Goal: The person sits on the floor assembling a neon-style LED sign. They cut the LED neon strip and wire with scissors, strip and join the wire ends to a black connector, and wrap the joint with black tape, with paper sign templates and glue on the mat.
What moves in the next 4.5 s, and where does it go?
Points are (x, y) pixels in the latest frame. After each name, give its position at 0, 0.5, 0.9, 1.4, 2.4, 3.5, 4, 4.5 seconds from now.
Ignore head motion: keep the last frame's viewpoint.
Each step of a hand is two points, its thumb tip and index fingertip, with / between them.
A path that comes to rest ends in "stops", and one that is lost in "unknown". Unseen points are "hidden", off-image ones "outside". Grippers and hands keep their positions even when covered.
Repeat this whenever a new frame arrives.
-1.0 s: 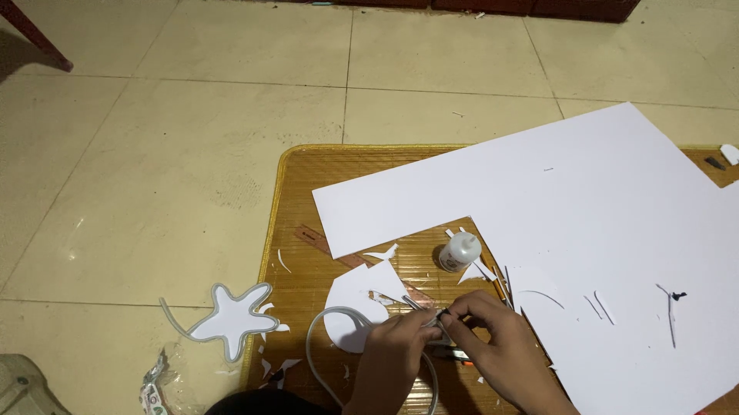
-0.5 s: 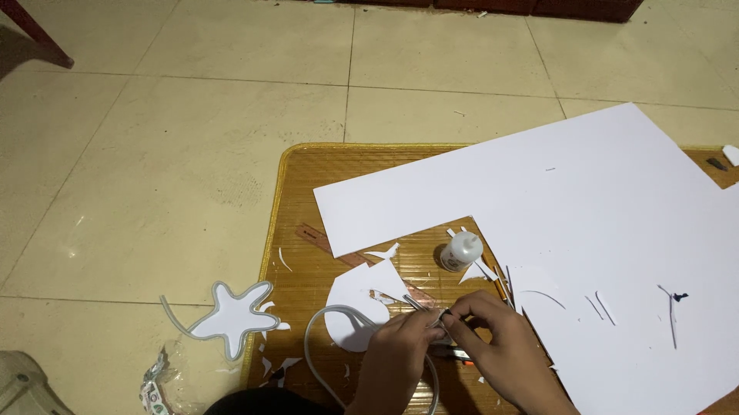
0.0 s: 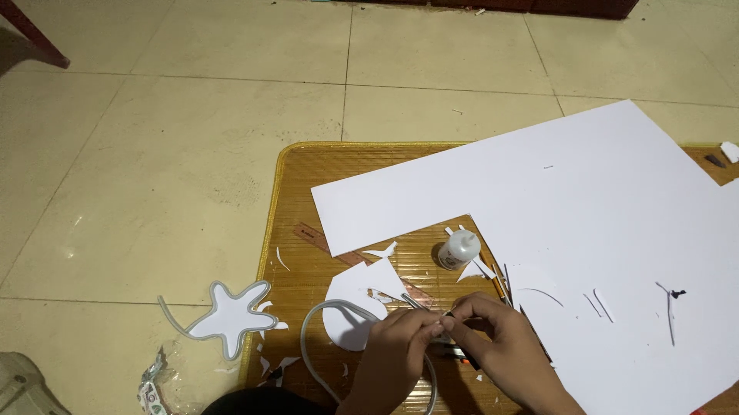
grey LED neon strip: (311, 314) (316, 311) (315, 309) (321, 318) (323, 318) (323, 315) (324, 315) (333, 320)
black tape roll: (469, 356) (469, 363) (467, 366) (460, 360) (442, 333) (439, 330) (437, 320) (440, 322)
left hand: (439, 330)/(440, 329) (442, 340)/(442, 335) (441, 343)/(441, 342) (439, 335)/(437, 339) (416, 310)/(418, 311) (421, 305)/(421, 314) (416, 310)/(422, 304) (420, 313)/(425, 320)
right hand: (448, 326)/(451, 338) (448, 332)/(453, 347) (451, 338)/(456, 350) (446, 325)/(443, 337) (433, 328)/(421, 335) (427, 331)/(418, 332) (432, 336)/(421, 306) (437, 345)/(427, 307)

